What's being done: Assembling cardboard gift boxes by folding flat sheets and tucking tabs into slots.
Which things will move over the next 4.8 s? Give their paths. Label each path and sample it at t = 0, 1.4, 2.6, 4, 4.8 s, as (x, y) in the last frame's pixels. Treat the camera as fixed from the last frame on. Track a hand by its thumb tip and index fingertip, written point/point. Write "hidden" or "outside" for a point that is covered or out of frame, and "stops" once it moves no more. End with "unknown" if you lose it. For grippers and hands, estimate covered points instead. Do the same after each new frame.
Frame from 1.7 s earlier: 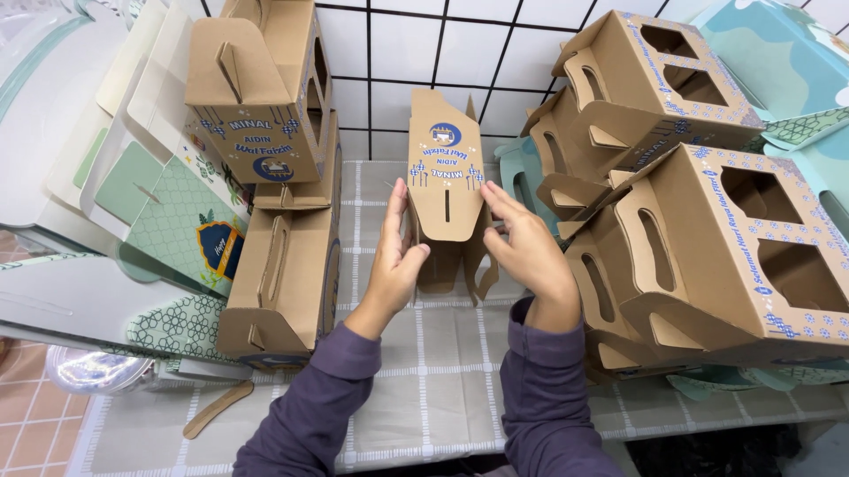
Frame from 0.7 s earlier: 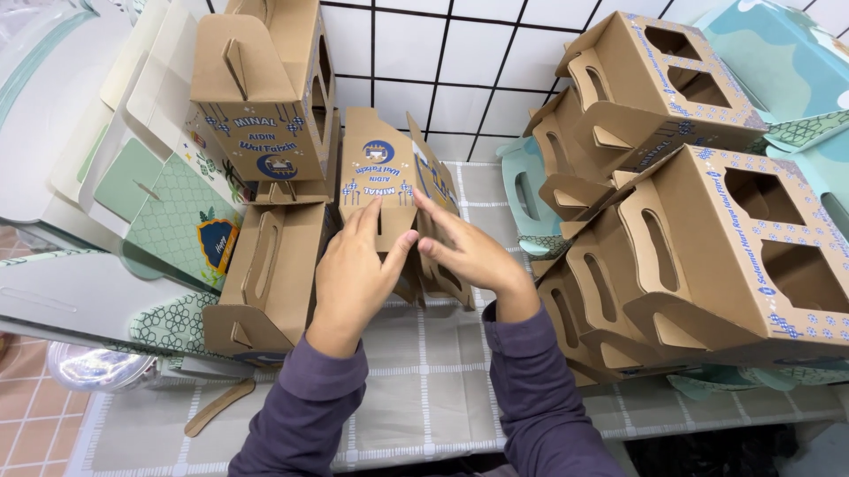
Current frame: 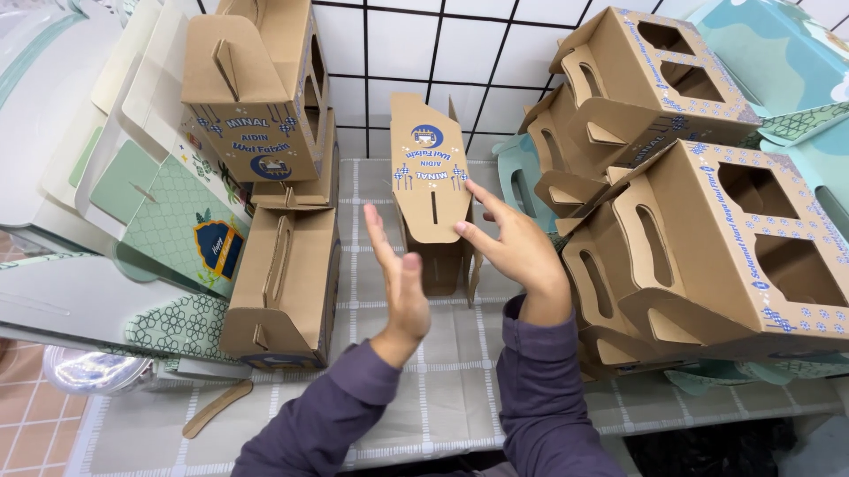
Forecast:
brown cardboard gift box with blue print: (432, 186) (439, 188) (448, 134) (413, 122) (411, 128)
left hand: (410, 254)/(365, 211) (428, 184)/(352, 148) (395, 212)/(405, 159) (438, 219)/(368, 185) (425, 230)/(366, 193)
right hand: (458, 226)/(469, 182) (473, 218)/(477, 183) (448, 199)/(488, 165) (427, 228)/(447, 188) (426, 230)/(447, 187)

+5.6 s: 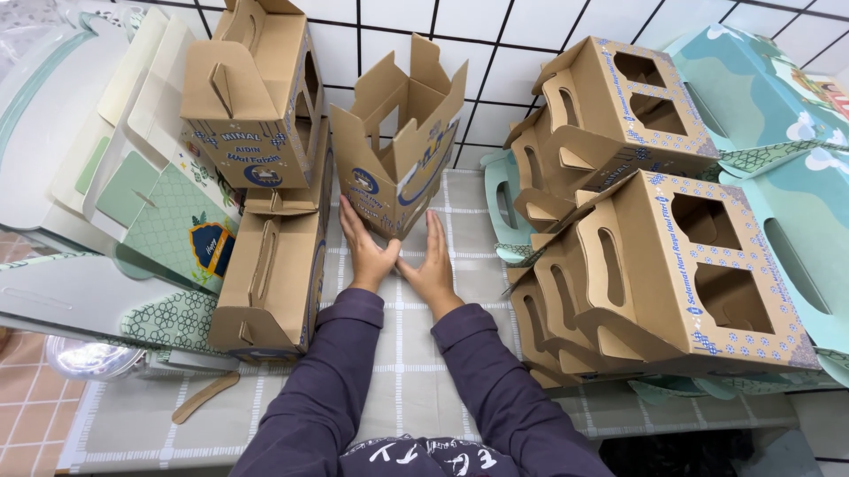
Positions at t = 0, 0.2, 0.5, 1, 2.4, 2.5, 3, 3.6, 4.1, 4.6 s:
brown cardboard gift box with blue print: (397, 146) (398, 147) (403, 149) (407, 160) (417, 156) (415, 157) (422, 157) (436, 167) (431, 167) (424, 162)
left hand: (391, 241)/(339, 195) (407, 233)/(334, 194) (404, 231)/(343, 189) (399, 211)/(320, 163) (390, 164)/(339, 115) (389, 163)/(341, 115) (390, 167)/(365, 128) (390, 167)/(380, 149) (389, 162)/(353, 125) (393, 159)/(346, 125)
right hand: (396, 255)/(430, 209) (398, 252)/(431, 209) (404, 244)/(437, 209) (411, 238)/(447, 207) (471, 169)/(502, 132) (466, 170)/(498, 131) (464, 176)/(501, 142) (488, 165)/(493, 164) (487, 169)/(509, 145) (481, 179)/(500, 144)

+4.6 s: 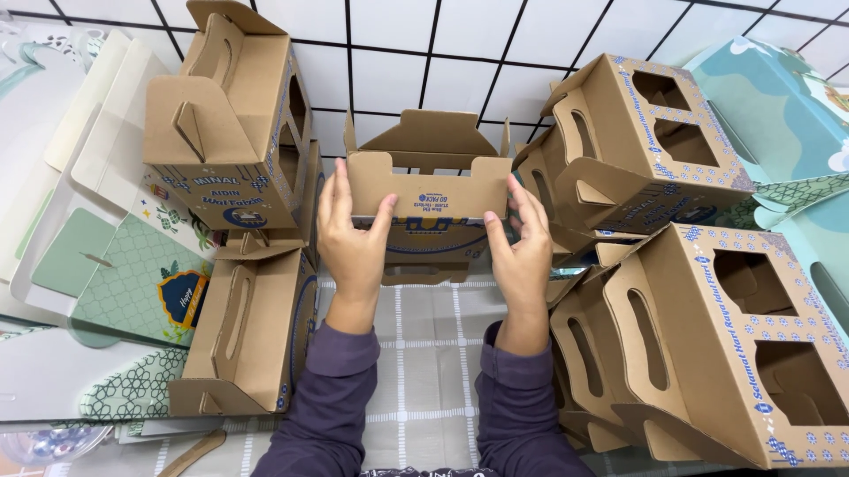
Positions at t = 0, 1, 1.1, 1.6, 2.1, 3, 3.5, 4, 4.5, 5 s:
brown cardboard gift box with blue print: (427, 199) (444, 215) (440, 212) (431, 215) (425, 212) (421, 213) (427, 213) (424, 213) (427, 217) (427, 229)
left hand: (392, 195)/(338, 161) (401, 226)/(409, 184) (396, 222)/(401, 177) (383, 218)/(364, 157) (370, 221)/(322, 159) (371, 206)/(294, 162) (371, 210)/(349, 154) (400, 218)/(385, 167) (397, 221)/(382, 169) (394, 230)/(390, 201)
right hand: (491, 216)/(512, 178) (484, 205)/(522, 165) (488, 203)/(523, 166) (488, 209)/(505, 189) (498, 212)/(505, 185) (471, 225)/(549, 167) (492, 222)/(544, 168) (474, 227)/(477, 191) (471, 222)/(468, 215) (481, 222)/(489, 187)

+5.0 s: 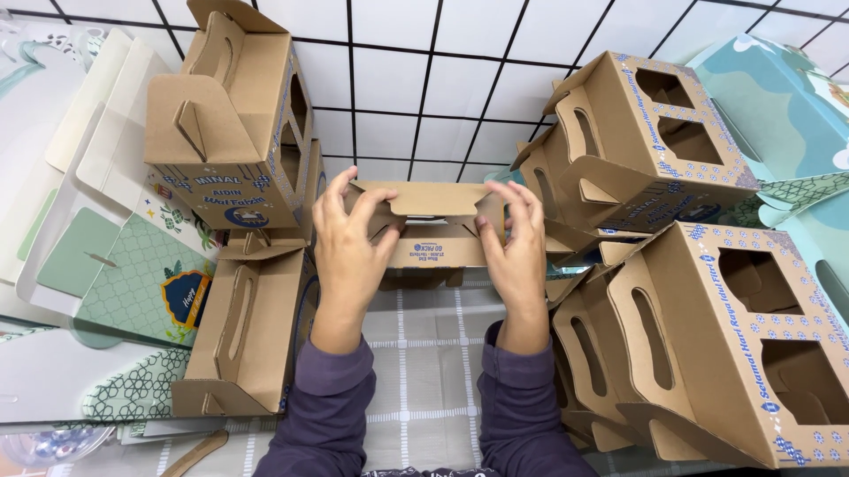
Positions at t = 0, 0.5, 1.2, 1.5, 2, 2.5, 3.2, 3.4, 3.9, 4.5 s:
brown cardboard gift box with blue print: (427, 228) (428, 230) (437, 232) (440, 232) (440, 235) (441, 224) (429, 201) (427, 201) (429, 203) (434, 213)
left hand: (394, 228)/(390, 200) (389, 213)/(379, 206) (402, 234)/(417, 198) (411, 227)/(417, 198) (413, 223)/(403, 205) (385, 224)/(388, 222) (405, 216)/(327, 157) (397, 209)/(332, 158) (402, 219)/(327, 150) (398, 217)/(345, 165)
right hand: (482, 220)/(489, 185) (476, 218)/(487, 206) (476, 240)/(467, 210) (483, 234)/(468, 212) (530, 217)/(495, 198) (495, 221)/(486, 212) (472, 221)/(488, 206) (470, 228)/(485, 205) (466, 222)/(532, 166) (467, 217)/(530, 164)

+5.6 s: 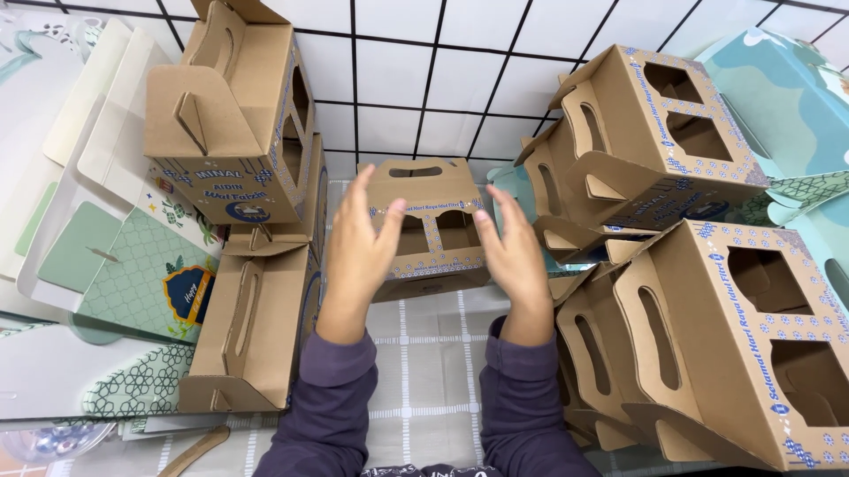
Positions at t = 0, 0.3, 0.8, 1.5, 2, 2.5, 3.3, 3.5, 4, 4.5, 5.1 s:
brown cardboard gift box with blue print: (424, 229) (423, 228) (423, 247) (428, 245) (421, 219) (417, 223) (422, 223) (421, 224) (421, 223) (425, 230) (421, 249)
left hand: (399, 197)/(372, 168) (413, 238)/(394, 226) (397, 222)/(368, 206) (385, 200)/(336, 160) (386, 209)/(382, 217) (375, 211)/(376, 207) (376, 216)/(382, 209) (375, 215)/(381, 208) (374, 215)/(384, 201) (379, 228)/(369, 175) (378, 228)/(365, 189)
right hand: (480, 208)/(488, 187) (458, 228)/(470, 209) (449, 228)/(472, 193) (463, 228)/(497, 196) (487, 206)/(505, 192) (475, 222)/(479, 206) (481, 223)/(482, 193) (462, 224)/(460, 189) (458, 224)/(453, 205) (468, 218)/(467, 222) (467, 220)/(469, 193)

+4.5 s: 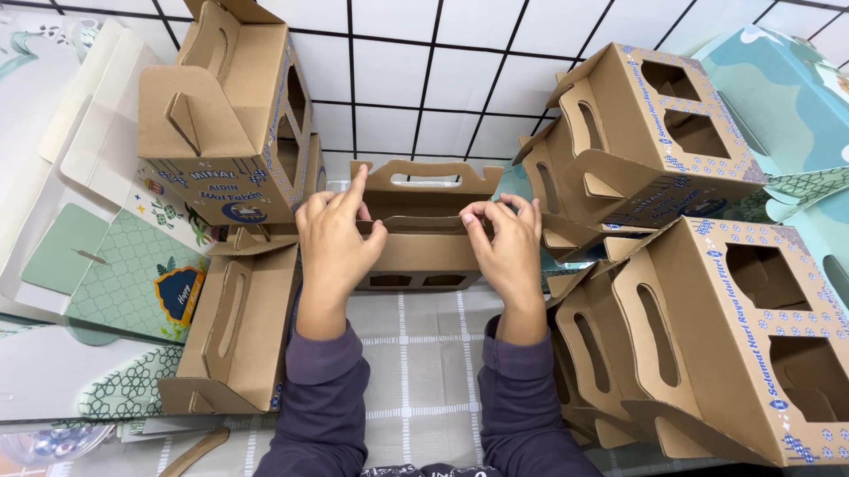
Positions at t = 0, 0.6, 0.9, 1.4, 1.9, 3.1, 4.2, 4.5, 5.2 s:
brown cardboard gift box with blue print: (422, 229) (418, 248) (420, 252) (422, 252) (424, 252) (423, 249) stops
left hand: (375, 227)/(365, 174) (374, 228)/(361, 188) (373, 223)/(366, 206) (381, 223)/(377, 213) (392, 228)/(396, 210) (390, 220)/(394, 216) (350, 206)/(343, 162) (356, 216)/(368, 186) (359, 213)/(361, 173)
right hand: (465, 217)/(463, 221) (464, 219)/(466, 191) (467, 217)/(467, 202) (456, 222)/(461, 211) (458, 221)/(458, 218) (459, 224)/(458, 219) (462, 222)/(458, 218) (461, 221)/(457, 217) (452, 222)/(448, 212)

